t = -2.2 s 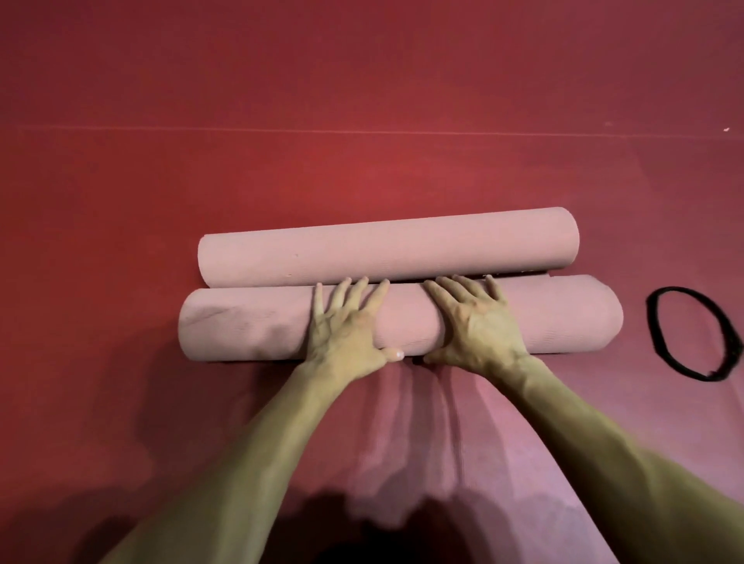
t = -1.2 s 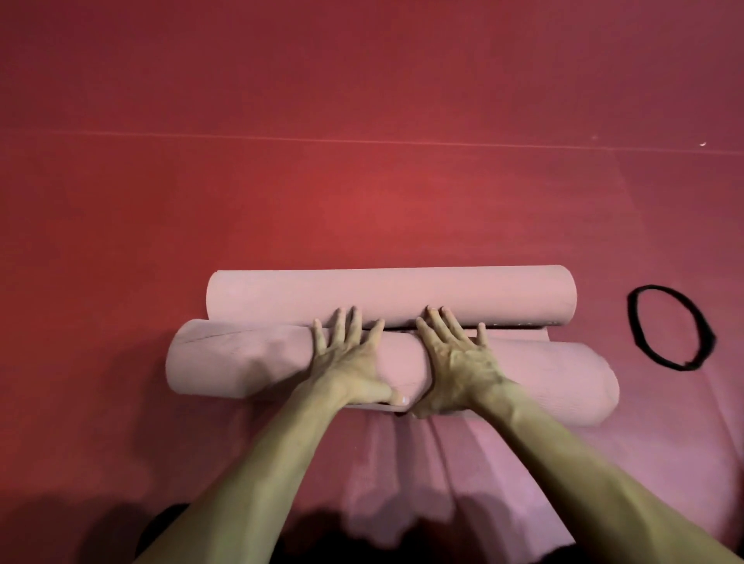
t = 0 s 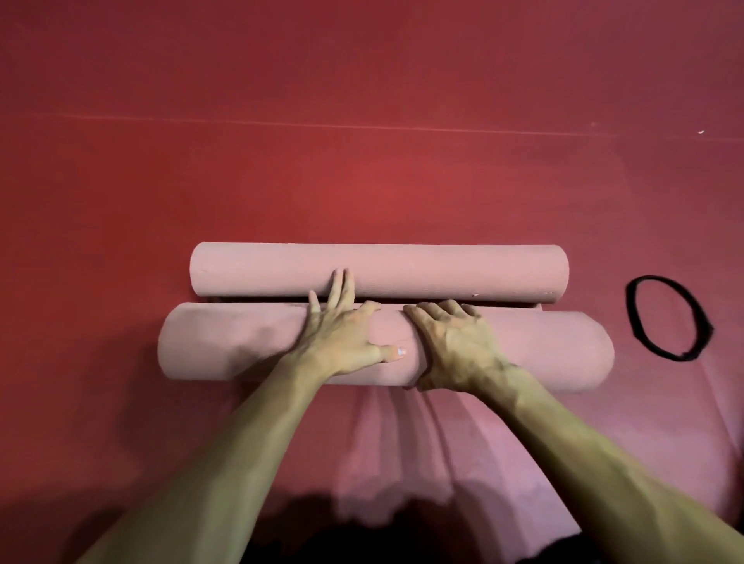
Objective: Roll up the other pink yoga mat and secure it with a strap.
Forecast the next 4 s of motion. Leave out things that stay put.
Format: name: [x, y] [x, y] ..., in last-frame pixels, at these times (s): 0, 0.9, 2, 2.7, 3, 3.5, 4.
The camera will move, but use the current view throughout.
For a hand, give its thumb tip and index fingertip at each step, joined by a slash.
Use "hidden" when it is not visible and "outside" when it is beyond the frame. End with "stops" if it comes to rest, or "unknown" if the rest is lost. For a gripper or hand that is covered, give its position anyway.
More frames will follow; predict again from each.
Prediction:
pink yoga mat: [386, 326] [385, 307] [384, 348] [384, 342] [389, 337] [384, 326] [388, 310]
left hand: [400, 350]/[379, 300] [394, 303]/[367, 257] [397, 403]/[385, 310] [391, 393]/[379, 296] [392, 390]/[374, 291] [389, 343]/[355, 297] [381, 290]/[347, 257]
right hand: [410, 386]/[407, 305] [394, 371]/[409, 273] [408, 411]/[400, 310] [391, 338]/[416, 286] [391, 309]/[417, 271] [382, 316]/[407, 277] [395, 295]/[418, 265]

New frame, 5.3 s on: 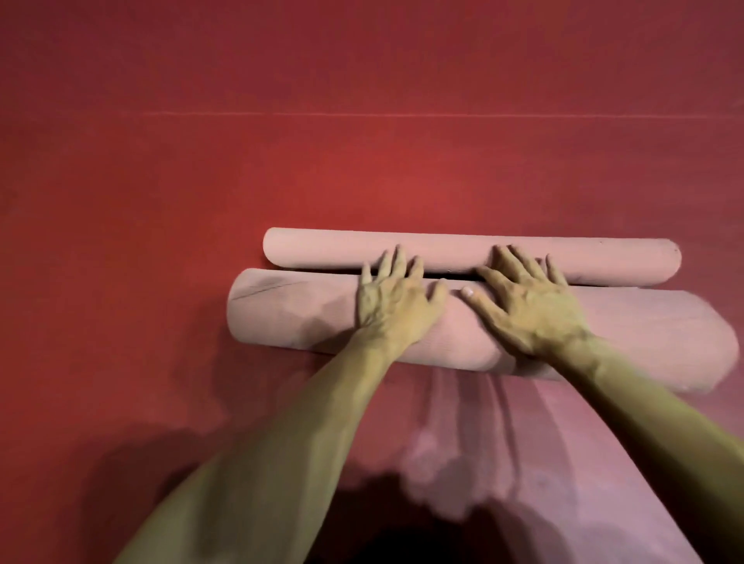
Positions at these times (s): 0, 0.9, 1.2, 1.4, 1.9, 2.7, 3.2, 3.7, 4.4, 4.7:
pink yoga mat: [465, 309] [461, 314] [461, 323] [459, 330] [458, 334] [452, 333] [455, 319] [457, 306] stops
left hand: [439, 281]/[417, 252] [459, 311]/[439, 247] [468, 341]/[443, 259] [466, 367]/[442, 268] [460, 381]/[441, 278] [458, 374]/[442, 280] [432, 352]/[424, 248] [427, 352]/[426, 241] [424, 348]/[409, 248] [430, 340]/[416, 253]
right hand: [468, 289]/[478, 261] [482, 263]/[490, 239] [486, 292]/[494, 260] [488, 301]/[495, 268] [488, 344]/[507, 271] [505, 388]/[512, 294] [520, 374]/[535, 271] [499, 309]/[513, 241] [498, 340]/[513, 263] [499, 355]/[524, 264]

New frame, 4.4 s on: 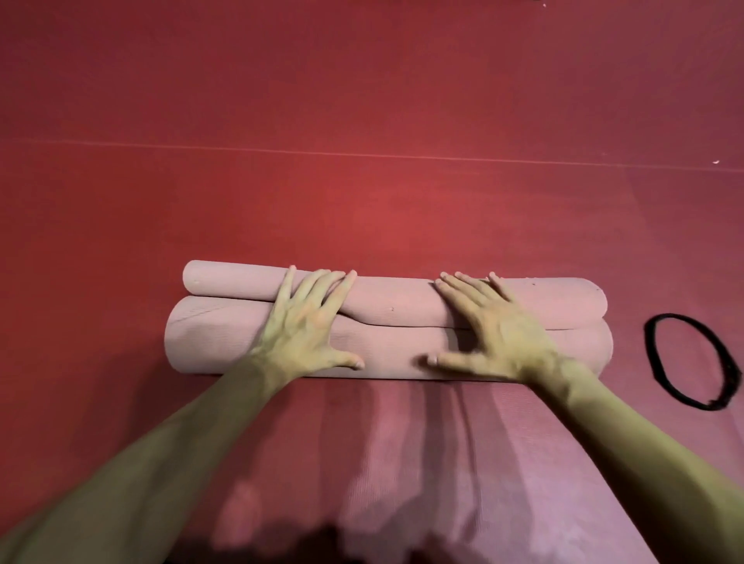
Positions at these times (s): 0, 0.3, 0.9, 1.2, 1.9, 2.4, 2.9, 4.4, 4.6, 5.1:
pink yoga mat: [391, 329] [390, 328] [393, 325] [393, 321] [391, 324] [391, 324] [390, 325] [393, 313] [395, 297] [394, 288]
left hand: [365, 367]/[347, 274] [370, 358]/[354, 278] [382, 313]/[371, 268] [382, 306]/[370, 264] [365, 309]/[361, 269] [313, 302]/[302, 264] [317, 333]/[307, 273] [324, 348]/[314, 250] [334, 332]/[322, 240] [333, 314]/[323, 229]
right hand: [428, 353]/[438, 285] [431, 367]/[448, 285] [430, 368]/[447, 282] [430, 362]/[446, 277] [431, 369]/[447, 281] [431, 370]/[446, 284] [430, 367]/[448, 282] [447, 355]/[453, 269] [447, 317]/[451, 254] [427, 285]/[433, 245]

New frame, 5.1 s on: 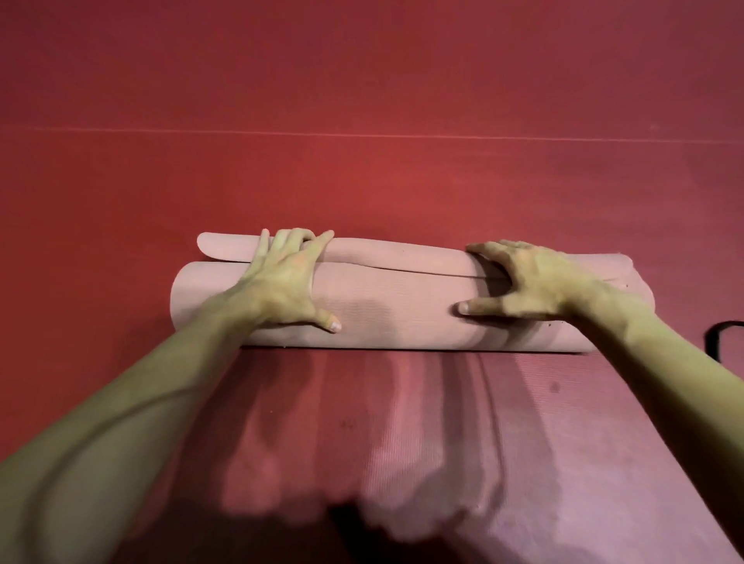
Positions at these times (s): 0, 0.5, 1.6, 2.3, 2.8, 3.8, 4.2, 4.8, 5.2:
pink yoga mat: [412, 299] [406, 309] [413, 318] [395, 325] [385, 349] [411, 355] [437, 371] hidden hidden
black elastic loop strap: [727, 349] [727, 349] [727, 349] [727, 349] [727, 349] [623, 336] [656, 307] outside outside
left hand: [342, 329]/[329, 228] [347, 354]/[328, 242] [364, 346]/[350, 281] [441, 389]/[436, 278] [524, 412]/[548, 315] [618, 400]/[660, 305] [728, 372]/outside unknown
right hand: [453, 299]/[458, 246] [388, 278]/[396, 250] [452, 364]/[478, 267] [484, 389]/[492, 285] [727, 378]/[725, 365] [703, 373]/[693, 360] outside unknown

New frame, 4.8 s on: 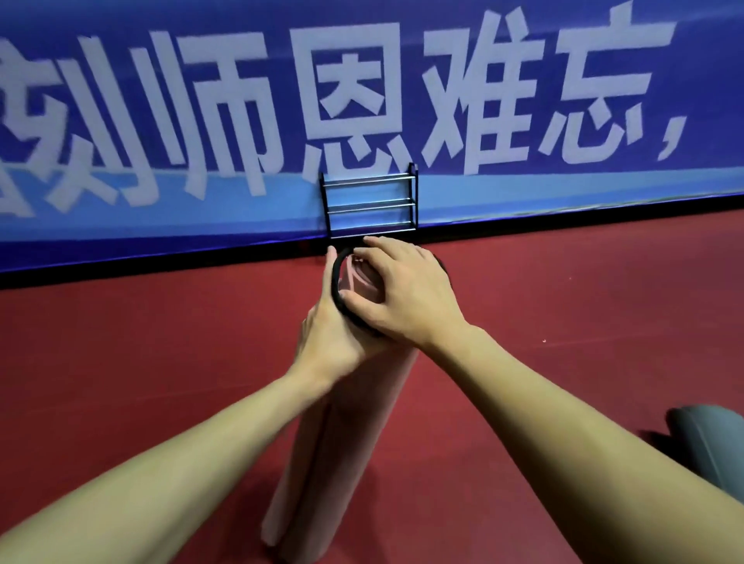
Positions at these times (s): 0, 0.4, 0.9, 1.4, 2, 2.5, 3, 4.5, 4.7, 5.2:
pink yoga mat: [346, 413] [322, 379] [330, 369] [339, 368] [315, 378] [321, 374] [325, 377] [349, 387] [342, 387] [328, 381]
black elastic loop strap: [372, 291] [291, 293] [326, 277] [345, 290] [326, 304] [337, 314] [343, 317] [369, 341] [358, 339] [340, 322]
left hand: [401, 336]/[349, 258] [318, 302]/[326, 285] [347, 310]/[286, 239] [355, 318]/[302, 245] [279, 275]/[278, 251] [303, 309]/[292, 254] [332, 329]/[300, 252] [337, 317]/[322, 263] [333, 320]/[310, 266] [329, 306]/[268, 242]
right hand: [340, 293]/[355, 253] [259, 303]/[277, 243] [281, 298]/[299, 244] [309, 275]/[330, 235] [272, 276]/[302, 249] [298, 258]/[314, 249] [318, 266]/[312, 247] [389, 227]/[360, 277] [396, 226]/[371, 266] [331, 302]/[376, 234]

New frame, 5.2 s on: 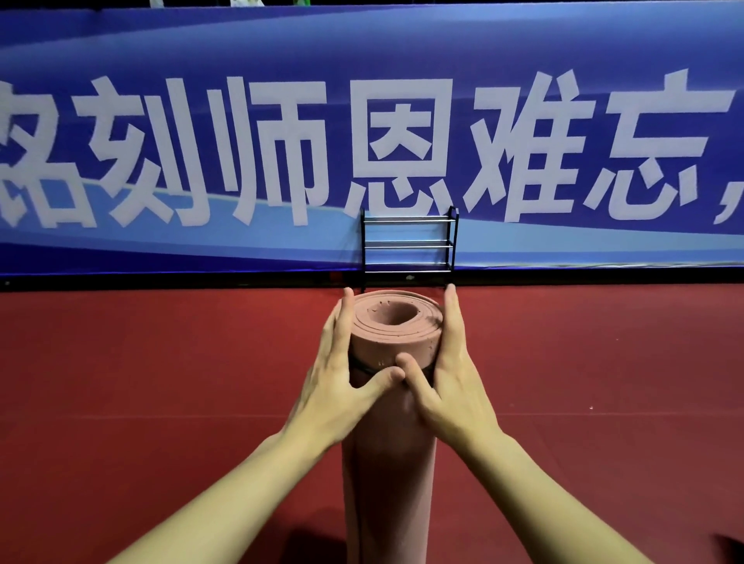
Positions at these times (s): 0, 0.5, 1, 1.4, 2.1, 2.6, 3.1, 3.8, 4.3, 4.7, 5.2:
pink yoga mat: [391, 448] [387, 459] [385, 465] [384, 462] [384, 459] [387, 459] [387, 456] [393, 453] [397, 453] [388, 453] [384, 450]
black elastic loop strap: [393, 374] [392, 391] [391, 404] [390, 418] [388, 426] [390, 437] [387, 434] [390, 442] [398, 452] [387, 466] [377, 467]
left hand: [398, 363]/[340, 288] [395, 350]/[343, 281] [391, 372]/[335, 303] [394, 406]/[347, 335] [389, 411]/[343, 334] [400, 443]/[348, 343] [393, 430]/[352, 345] [402, 437]/[365, 355] [396, 431]/[354, 351] [390, 463]/[345, 382] [384, 461]/[359, 380]
right hand: [398, 358]/[450, 290] [401, 347]/[450, 287] [408, 351]/[459, 291] [397, 397]/[449, 334] [399, 401]/[441, 344] [392, 416]/[439, 354] [388, 407]/[448, 347] [390, 414]/[450, 361] [392, 396]/[460, 344] [386, 444]/[442, 390] [373, 447]/[439, 384]

